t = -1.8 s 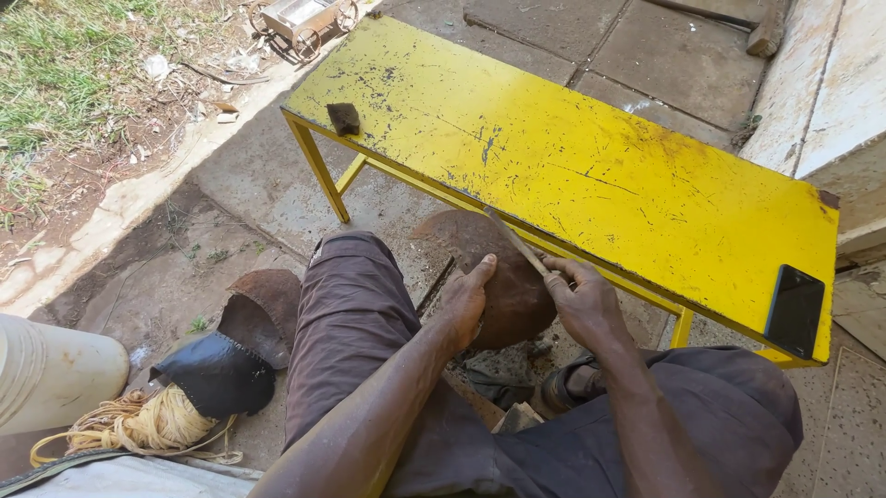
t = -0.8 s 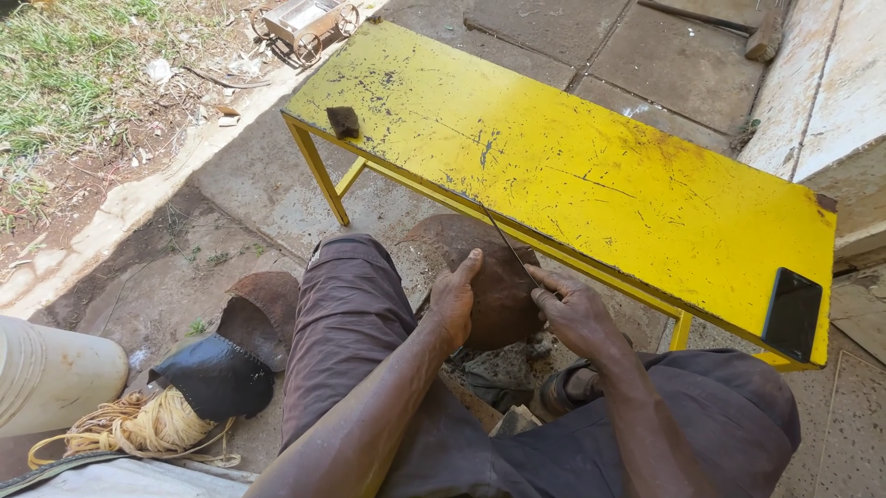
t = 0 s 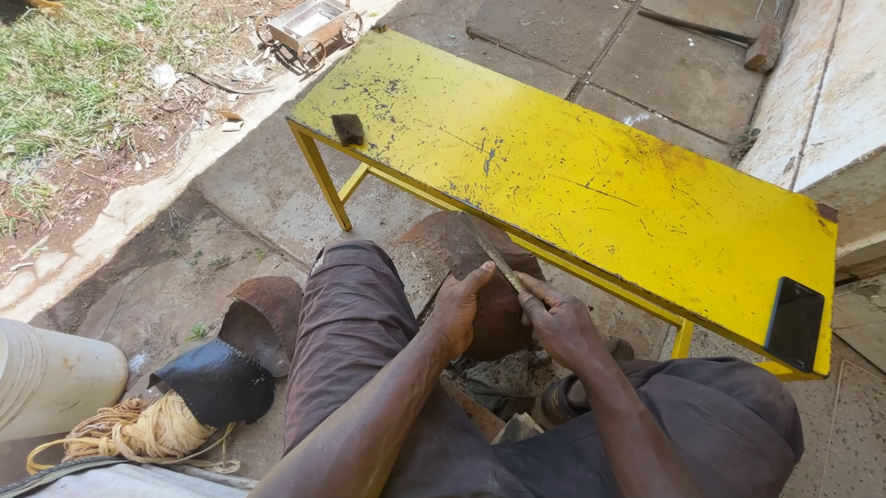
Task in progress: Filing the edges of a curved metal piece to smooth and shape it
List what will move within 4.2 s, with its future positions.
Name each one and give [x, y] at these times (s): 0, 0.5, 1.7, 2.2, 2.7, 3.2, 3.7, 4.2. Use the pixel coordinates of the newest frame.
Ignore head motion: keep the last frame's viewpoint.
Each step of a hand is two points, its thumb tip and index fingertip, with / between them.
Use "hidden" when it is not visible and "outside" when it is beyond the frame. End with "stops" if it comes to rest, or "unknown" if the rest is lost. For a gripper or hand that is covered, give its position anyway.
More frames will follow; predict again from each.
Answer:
curved rusty brown piece: [482, 281] [477, 279] [501, 279] [501, 285] [490, 289] [488, 281] stops
thin metal hacksaw blade: [519, 286] [529, 291] [512, 304] [488, 316] [507, 305] [509, 299] [517, 296] [494, 309]
left hand: [498, 262]/[495, 263] [500, 260]/[498, 262] [473, 260]/[469, 280] [466, 269]/[496, 275] [473, 266]/[468, 288] [475, 268]/[471, 292] [469, 269]/[487, 277] [464, 250]/[485, 263]
right hand: [527, 294]/[519, 278] [535, 301]/[528, 276] [517, 322]/[518, 286] [492, 343]/[494, 304] [510, 329]/[517, 293] [508, 320]/[519, 285] [517, 319]/[525, 282] [503, 326]/[497, 287]

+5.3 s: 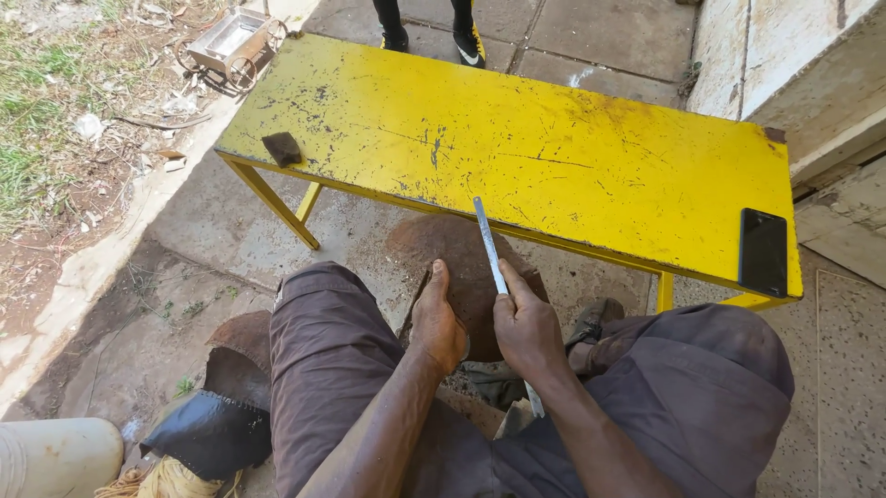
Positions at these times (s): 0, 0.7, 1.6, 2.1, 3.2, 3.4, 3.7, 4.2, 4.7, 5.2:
curved rusty brown piece: [468, 279] [471, 288] [474, 297] [471, 295] [476, 291] [474, 287] [472, 284] [455, 287] [464, 290] [467, 302]
thin metal hacksaw blade: [505, 297] [462, 310] [462, 312] [457, 309] [464, 311] [468, 311] [467, 317] [494, 276] [472, 288] [461, 308]
left hand: [446, 257]/[461, 261] [462, 275]/[460, 278] [465, 275]/[453, 284] [465, 275]/[435, 280] [467, 276]/[468, 274] [472, 276]/[481, 284] [470, 280]/[467, 301] [429, 264]/[454, 270] [428, 271]/[458, 265] [428, 279]/[457, 284]
right hand: [505, 307]/[497, 266] [511, 278]/[510, 273] [736, 241]/[783, 251] [729, 241]/[792, 249] [726, 236]/[794, 248] [694, 210]/[720, 195] [480, 334]/[469, 304] [490, 288]/[491, 254] [473, 303]/[473, 270] [466, 338]/[468, 295]

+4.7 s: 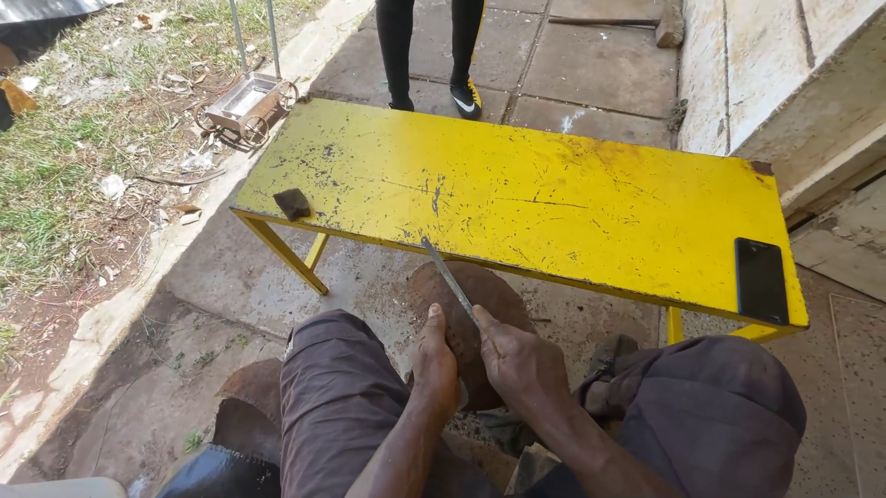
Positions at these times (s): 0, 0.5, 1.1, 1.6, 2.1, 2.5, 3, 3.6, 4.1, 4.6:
curved rusty brown piece: [471, 326] [474, 339] [488, 339] [487, 334] [483, 339] [486, 347] [492, 354] [511, 359] [508, 366] [504, 360]
thin metal hacksaw blade: [479, 324] [469, 344] [471, 356] [478, 331] [479, 334] [474, 339] [492, 355] [494, 364] [508, 329] [499, 346]
left hand: [434, 310]/[464, 302] [435, 317]/[464, 321] [439, 318]/[478, 323] [452, 320]/[462, 330] [446, 320]/[476, 317] [446, 325]/[474, 321] [475, 349]/[488, 332] [492, 382]/[514, 348] [503, 387]/[527, 352] [448, 323]/[521, 320]
right hand: [481, 339]/[479, 306] [475, 375]/[475, 331] [477, 388]/[473, 343] [484, 357]/[484, 321] [488, 360]/[484, 324] [482, 367]/[478, 329] [496, 363]/[491, 327] [504, 380]/[495, 337] [510, 339]/[512, 305] [499, 354]/[501, 323]

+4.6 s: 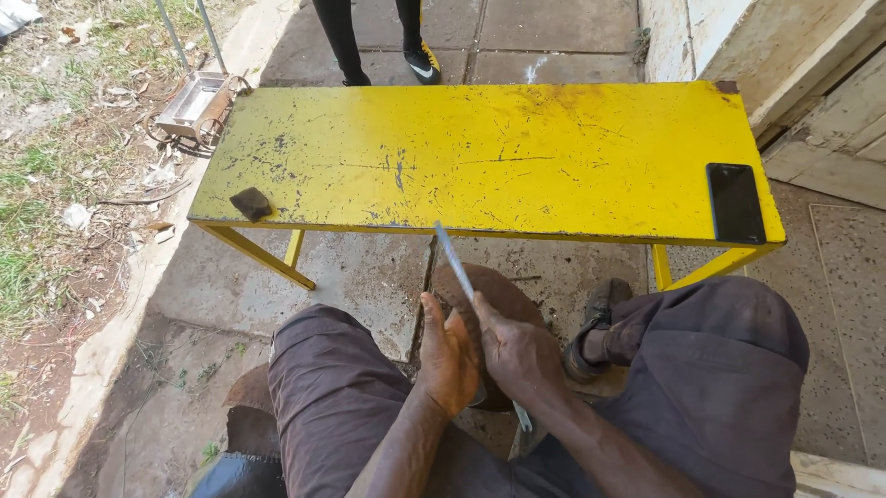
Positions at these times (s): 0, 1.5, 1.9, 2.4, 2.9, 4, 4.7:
curved rusty brown piece: [485, 329] [470, 315] [473, 314] [479, 306] [476, 315] [455, 309] [459, 310]
thin metal hacksaw blade: [480, 315] [464, 314] [458, 317] [479, 294] [487, 302] [471, 293] [482, 289]
left hand: [421, 302]/[497, 287] [389, 299]/[449, 262] [390, 300]/[447, 266] [393, 297]/[421, 291] [448, 282]/[466, 289] [434, 302]/[462, 295] [414, 288]/[454, 287]
right hand: [481, 323]/[480, 292] [475, 333]/[465, 298] [469, 339]/[454, 303] [489, 311]/[477, 278] [492, 309]/[480, 278] [475, 310]/[474, 273] [484, 301]/[481, 267]

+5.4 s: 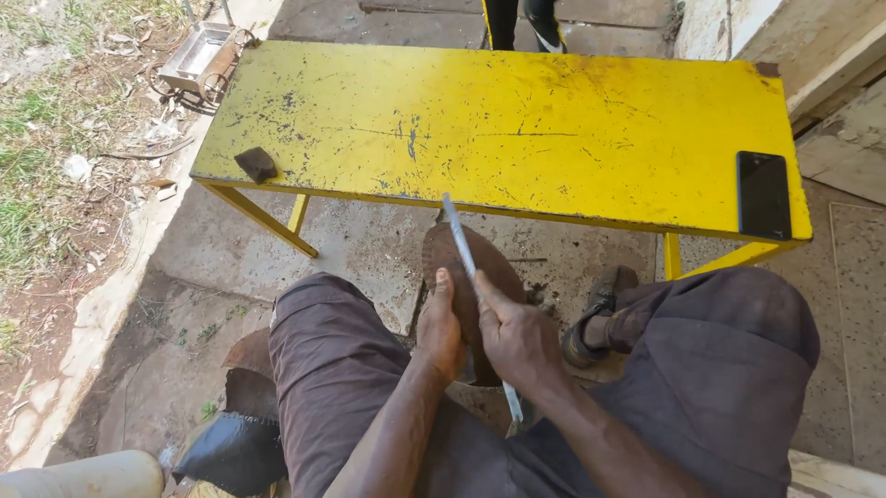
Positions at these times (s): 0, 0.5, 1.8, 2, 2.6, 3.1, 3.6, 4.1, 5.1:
curved rusty brown piece: [468, 297] [485, 301] [483, 303] [488, 305] [480, 293] [484, 293] [488, 303] [483, 298] [477, 274]
thin metal hacksaw blade: [480, 297] [501, 276] [483, 307] [498, 282] [485, 301] [494, 273] [506, 265] [495, 286] [514, 272]
left hand: [459, 257]/[472, 275] [481, 271]/[493, 295] [470, 257]/[488, 282] [473, 265]/[488, 288] [462, 244]/[478, 252] [474, 255]/[481, 272] [481, 252]/[488, 272] [473, 257]/[488, 274] [420, 254]/[463, 244]
right hand: [490, 303]/[476, 269] [509, 285]/[499, 250] [490, 310]/[476, 279] [503, 285]/[492, 256] [491, 312]/[479, 279] [503, 289]/[490, 254] [512, 279]/[507, 245] [505, 299]/[494, 264] [521, 283]/[509, 247]

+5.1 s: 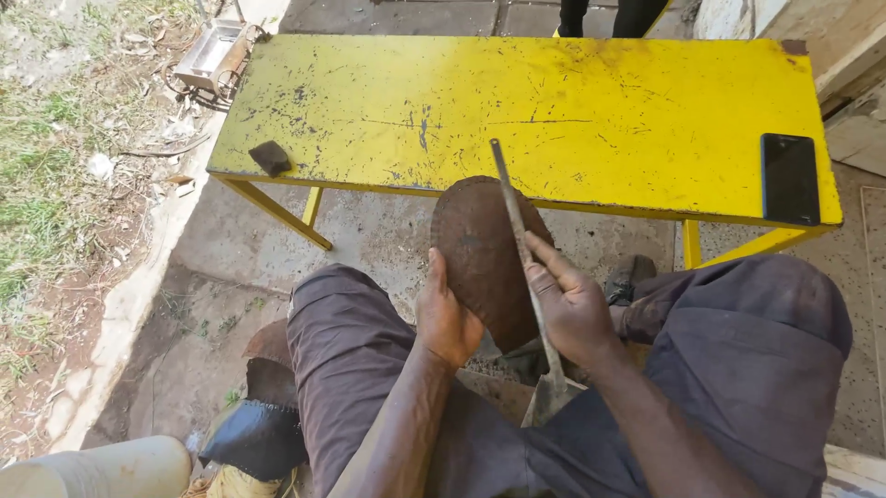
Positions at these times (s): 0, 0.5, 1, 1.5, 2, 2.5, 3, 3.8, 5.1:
curved rusty brown piece: [490, 263] [493, 288] [468, 265] [469, 265] [463, 257] [475, 261] [467, 261] [462, 252] [425, 260]
thin metal hacksaw blade: [527, 260] [508, 269] [520, 266] [526, 278] [501, 277] [482, 278] [543, 235] [485, 269] [482, 277]
left hand: [432, 244]/[475, 233] [468, 246]/[486, 255] [429, 242]/[446, 249] [421, 243]/[429, 249] [421, 233]/[422, 245] [422, 259]/[455, 246] [399, 248]/[422, 242] [404, 221]/[429, 231] [370, 254]/[392, 244]
right hand: [535, 271]/[522, 236] [518, 292]/[505, 255] [522, 279]/[519, 240] [530, 281]/[526, 252] [508, 307]/[494, 262] [484, 287]/[476, 262] [552, 255]/[550, 224] [493, 266]/[482, 254] [483, 283]/[477, 263]

